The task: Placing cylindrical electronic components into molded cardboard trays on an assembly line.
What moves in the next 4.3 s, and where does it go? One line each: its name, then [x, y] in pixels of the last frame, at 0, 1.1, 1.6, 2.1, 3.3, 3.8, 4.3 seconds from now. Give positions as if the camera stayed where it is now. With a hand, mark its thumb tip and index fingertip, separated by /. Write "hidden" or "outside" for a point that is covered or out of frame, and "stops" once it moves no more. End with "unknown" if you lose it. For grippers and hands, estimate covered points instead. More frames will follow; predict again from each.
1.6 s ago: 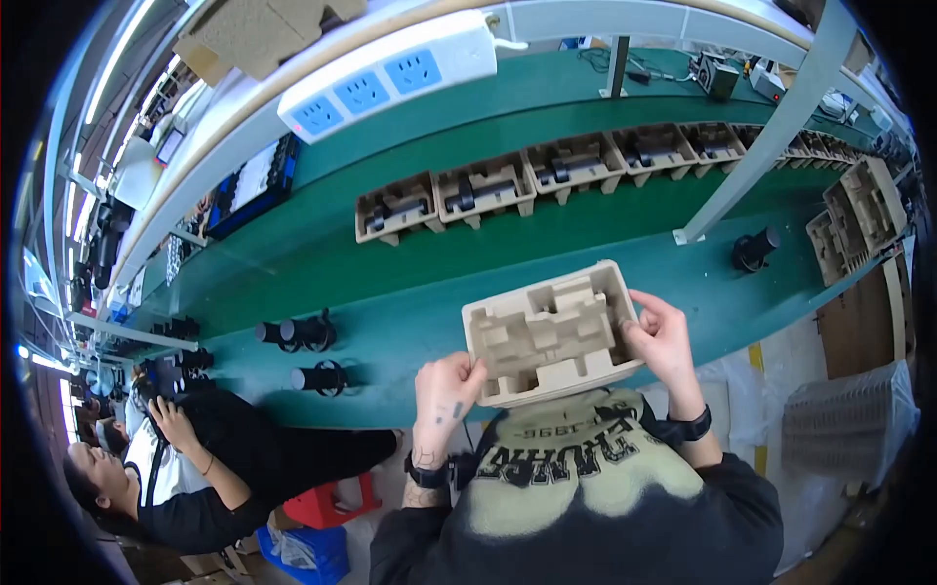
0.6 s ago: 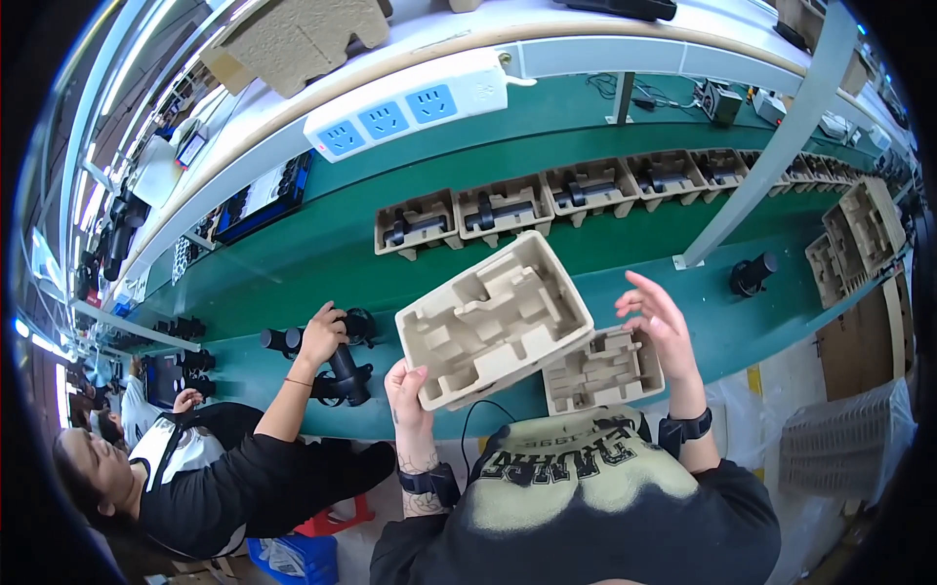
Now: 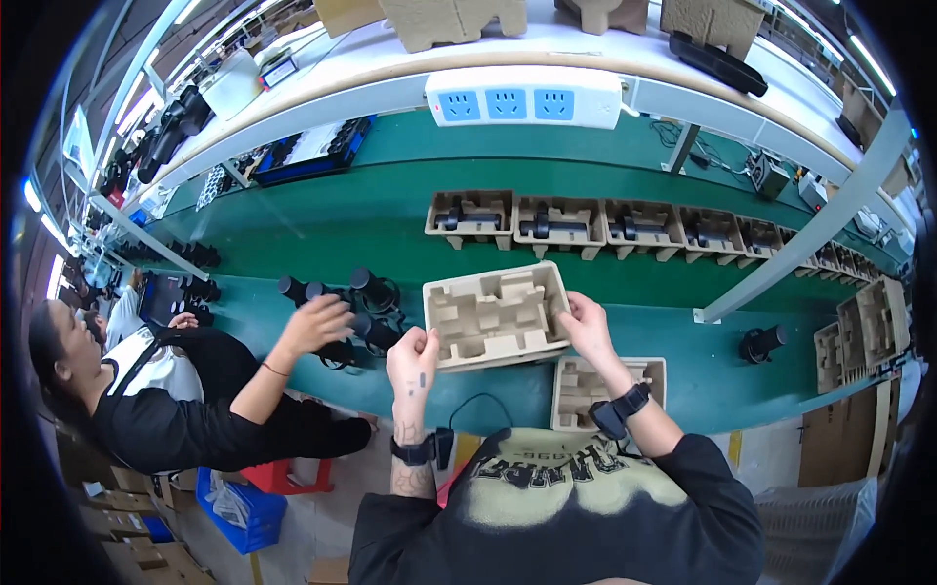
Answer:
molded cardboard tray: [496, 314] [453, 328] [473, 285] [458, 265] [424, 294] [423, 285] [423, 285]
molded cardboard tray: [501, 358] [496, 317] [527, 290] [533, 276] [524, 306] [533, 293] [533, 293]
molded cardboard tray: [603, 392] [603, 392] [603, 392] [603, 392] [603, 392] [544, 386] [582, 384]
left hand: [433, 329]/[424, 345] [464, 325]/[467, 318] [476, 295]/[468, 278] [448, 271]/[441, 254] [480, 305]/[470, 296] [502, 374]/[490, 383] [536, 401]/[522, 414]
right hand: [554, 315]/[555, 294] [529, 347]/[486, 292] [544, 335]/[526, 264] [549, 328]/[541, 254] [573, 321]/[580, 295] [600, 391]/[601, 365] [643, 396]/[641, 365]

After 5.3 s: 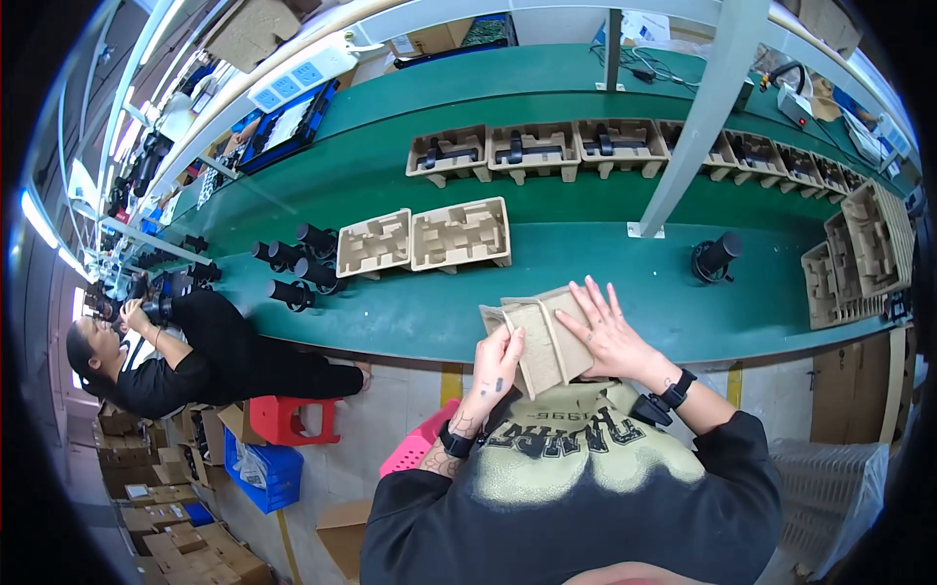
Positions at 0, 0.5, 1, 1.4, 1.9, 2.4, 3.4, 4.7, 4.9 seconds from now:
molded cardboard tray: [518, 348] [497, 330] [435, 305] [357, 308] [366, 314] stops
molded cardboard tray: [568, 333] [539, 325] [564, 287] [563, 236] [557, 225] [568, 231] stops
stack of cardboard trays: [876, 241] [876, 241] [876, 241] [876, 241] [876, 241] [876, 241] [893, 235] [885, 273] [835, 282]
molded cardboard tray: hidden hidden hidden hidden hidden hidden [873, 239] [891, 259] [861, 248]
left hand: [519, 332]/[519, 329] [514, 333]/[499, 308] [428, 314]/[407, 296] [399, 313]/[383, 303] [424, 242]/[415, 220] [413, 255]/[407, 226] [609, 326]/[623, 305] [865, 220]/[857, 223] [825, 207]/[816, 216]
right hand: [583, 374]/[560, 312] [559, 374]/[534, 297] [585, 342]/[566, 264] [623, 266]/[623, 240] [606, 243]/[612, 241] [704, 282]/[723, 266] [884, 273]/[906, 277] [912, 298]/[905, 273] [881, 276]/[873, 271]

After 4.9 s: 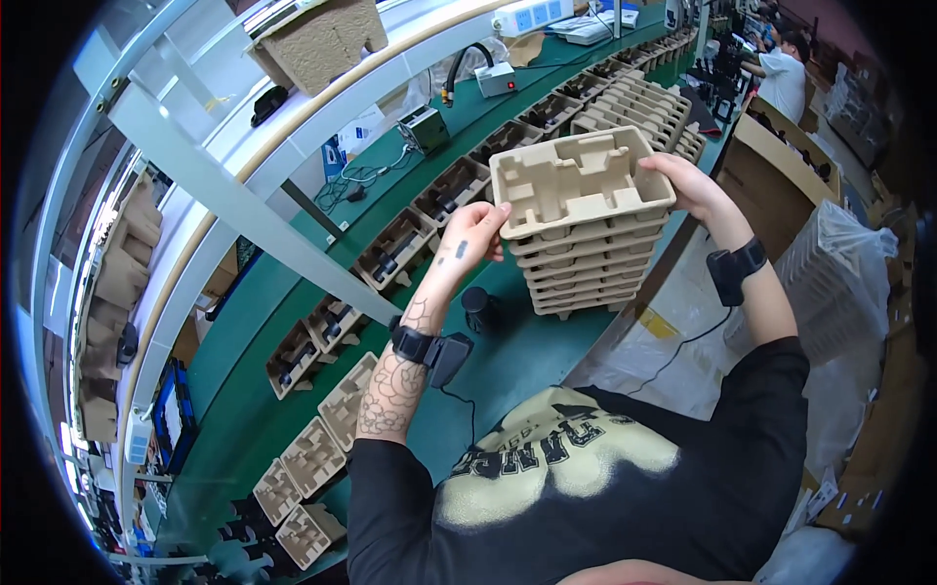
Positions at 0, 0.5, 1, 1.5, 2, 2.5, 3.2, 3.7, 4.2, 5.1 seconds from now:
molded cardboard tray: [581, 181] [563, 127] [407, 486] [347, 516] [343, 509] stops
molded cardboard tray: hidden hidden [554, 213] [554, 213] [585, 191] [573, 197] [447, 427] [420, 443] [540, 368] [502, 402]
molded cardboard tray: hidden hidden hidden hidden hidden hidden hidden [428, 485] [428, 485] [391, 450]
black cylindrical component: [480, 310] [480, 310] [480, 310] [480, 310] [480, 310] [480, 310] [480, 310] [480, 310] [480, 310] [461, 314]
left hand: [504, 199]/[505, 215] [477, 155]/[473, 191] [363, 519]/[351, 516] [368, 460]/[354, 456] [524, 193]/[514, 208] [517, 231]/[513, 245] [353, 470]/[361, 488] [370, 494]/[365, 494] [498, 584]/[502, 568] [408, 442]/[393, 418]
right hand: [645, 162]/[637, 164] [670, 96]/[654, 88] [469, 426]/[440, 412] [639, 195]/[632, 178] [647, 170]/[645, 168] [634, 154]/[627, 146] [494, 380]/[486, 341] [428, 416]/[412, 391] [553, 344]/[541, 315] [472, 319]/[457, 297]

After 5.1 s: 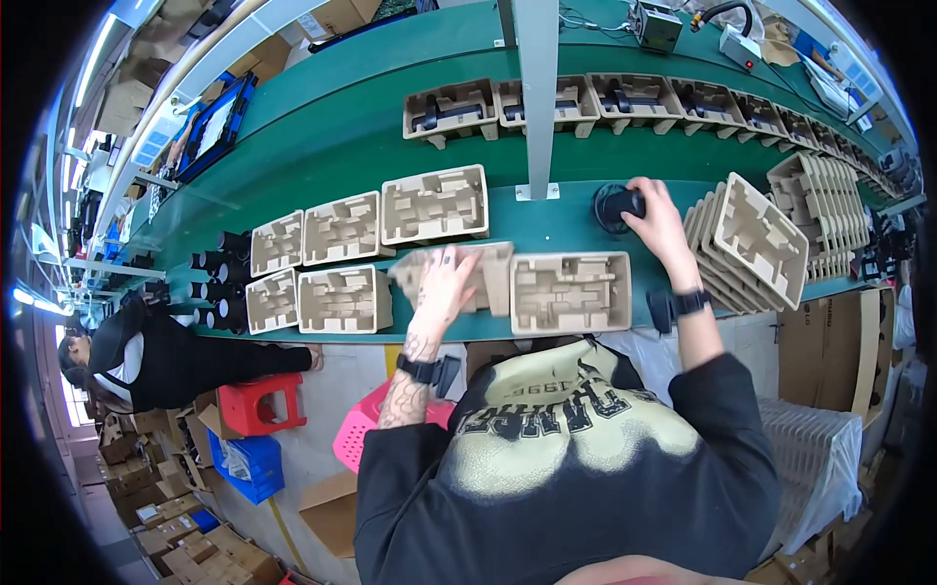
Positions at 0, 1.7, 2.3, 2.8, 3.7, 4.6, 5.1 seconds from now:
molded cardboard tray: [451, 279] [315, 126] [300, 133] [235, 187] stops
black cylindrical component: [618, 206] [311, 133] [294, 140] [225, 194] stops
black cylindrical component: hidden [239, 306] [239, 306] [239, 306] [265, 279] [279, 243] [279, 243]
black cylindrical component: hidden [242, 270] [242, 270] [242, 270] [242, 270] [233, 270] [290, 264]
left hand: [468, 280]/[475, 247] [327, 323]/[317, 300] [288, 337]/[281, 317] [232, 310]/[215, 304] [284, 327]/[303, 331] [235, 271]/[218, 265] [275, 291]/[295, 291]
right hand: [629, 220]/[634, 191] [414, 98]/[417, 83] [377, 142]/[380, 123] [352, 152]/[350, 128] [268, 302]/[260, 270] [285, 265]/[275, 252] [278, 299]/[280, 253]

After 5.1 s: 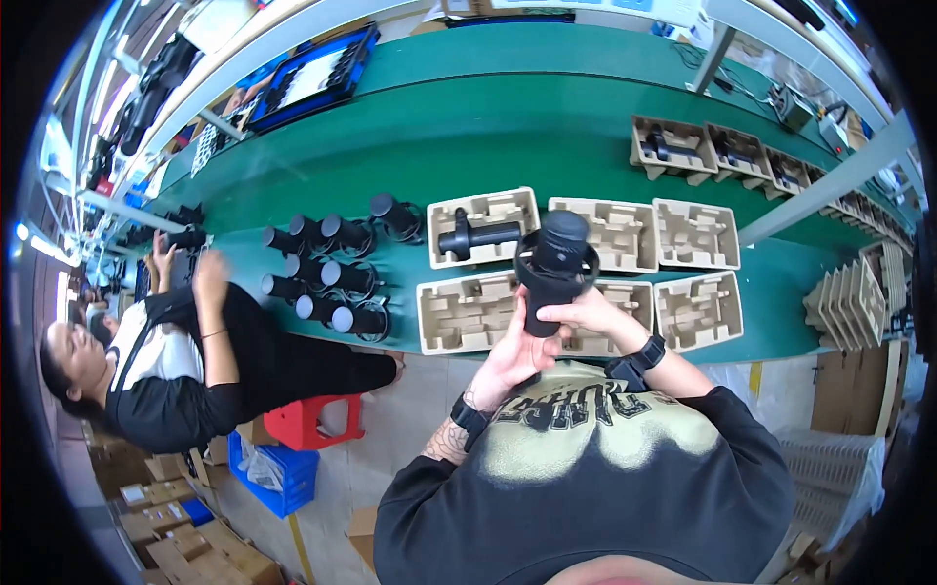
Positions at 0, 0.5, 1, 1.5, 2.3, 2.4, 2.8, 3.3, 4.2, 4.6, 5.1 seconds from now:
black cylindrical component: [555, 269] [597, 241] stops
black cylindrical component: [360, 320] [360, 320] [358, 323] [524, 278] [688, 233] [686, 238] [693, 239] stops
black cylindrical component: [395, 216] [395, 216] [395, 216] [395, 216] [395, 216] [395, 216] [404, 220] [553, 339] [589, 316] stops
left hand: [515, 301]/[553, 307] [390, 308]/[370, 298] [357, 317]/[346, 310] [502, 295]/[521, 287] [489, 291]/[487, 276] [488, 281]/[485, 266] [399, 203]/[379, 188] [506, 309]/[522, 302] [580, 340]/[586, 313] [572, 322]/[567, 286] [347, 259]/[328, 254]
right hand: [542, 314]/[541, 251] [599, 240]/[590, 209] [588, 252]/[587, 223] [541, 324]/[544, 257] [685, 247]/[693, 223] [683, 247]/[696, 224] [703, 241]/[710, 227] [563, 347]/[537, 279] [603, 311]/[596, 286] [600, 315]/[594, 287] [625, 286]/[617, 273]

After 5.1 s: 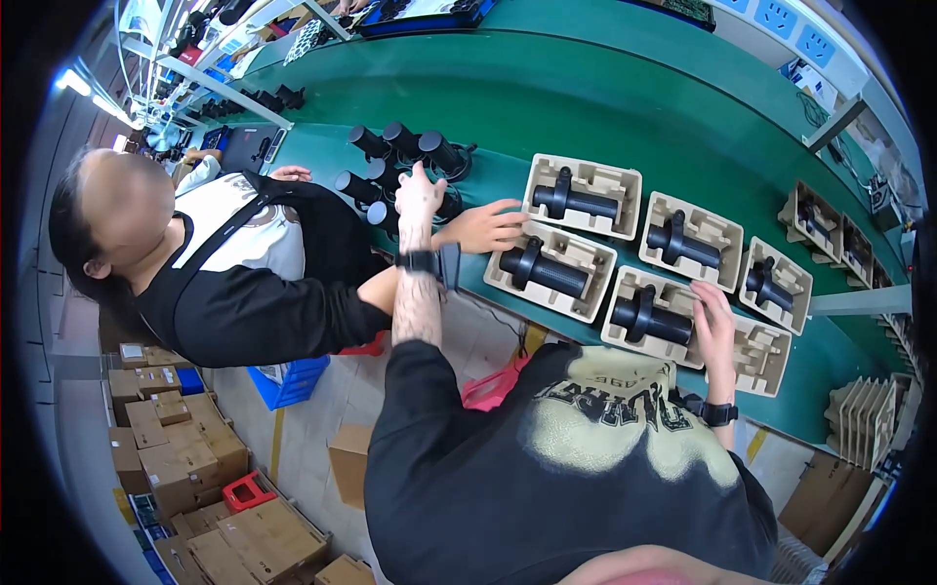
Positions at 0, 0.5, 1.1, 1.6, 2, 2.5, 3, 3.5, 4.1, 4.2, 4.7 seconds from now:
molded cardboard tray: [691, 241] [691, 241] [691, 241] [691, 241] [691, 241] [691, 241] [713, 252] [727, 183] [719, 182] stops
molded cardboard tray: [776, 285] [776, 285] [776, 285] [776, 285] [776, 285] [776, 285] [773, 281] [799, 221] [790, 226] [788, 220] [785, 219]
molded cardboard tray: [656, 316] [656, 316] [656, 316] [656, 316] [656, 316] [640, 313] [534, 222] [510, 72] [518, 99] [519, 102] [524, 117]
molded cardboard tray: [754, 355] [754, 355] [754, 355] [754, 355] [754, 355] [731, 351] [697, 250] [642, 101] [657, 167] [652, 163] [624, 145]
black cylindrical component: [681, 243] [681, 243] [681, 243] [681, 243] [681, 243] [681, 243] [712, 261] [728, 186] [718, 183] stops
black cylindrical component: [769, 287] [769, 287] [769, 287] [769, 287] [769, 287] [769, 287] [768, 282] [796, 221] [787, 226] [784, 221] [784, 217]
black cylindrical component: [650, 319] [650, 319] [650, 319] [650, 319] [650, 319] [617, 314] [510, 235] [500, 82] hidden hidden hidden
black cylindrical component: [436, 202] [473, 167] [737, 358] [732, 358] [733, 352] [705, 347] [641, 249] [614, 107] [609, 132] [609, 136] [605, 151]
left hand: [437, 180]/[418, 169] [423, 203]/[428, 187] [636, 297]/[637, 297] [618, 295]/[601, 265] [661, 318]/[657, 299] [695, 336]/[677, 330] [600, 238]/[571, 238] [572, 81]/[550, 77] [586, 131]/[578, 124] [578, 130]/[571, 122] [576, 138]/[588, 131]
right hand: [698, 307]/[696, 291] [683, 342]/[706, 297] [752, 383]/[759, 358] [738, 365]/[744, 346] [717, 357]/[737, 329] [725, 351]/[728, 329] [726, 263]/[734, 269] [763, 205]/[769, 205] [751, 201]/[755, 205] stops

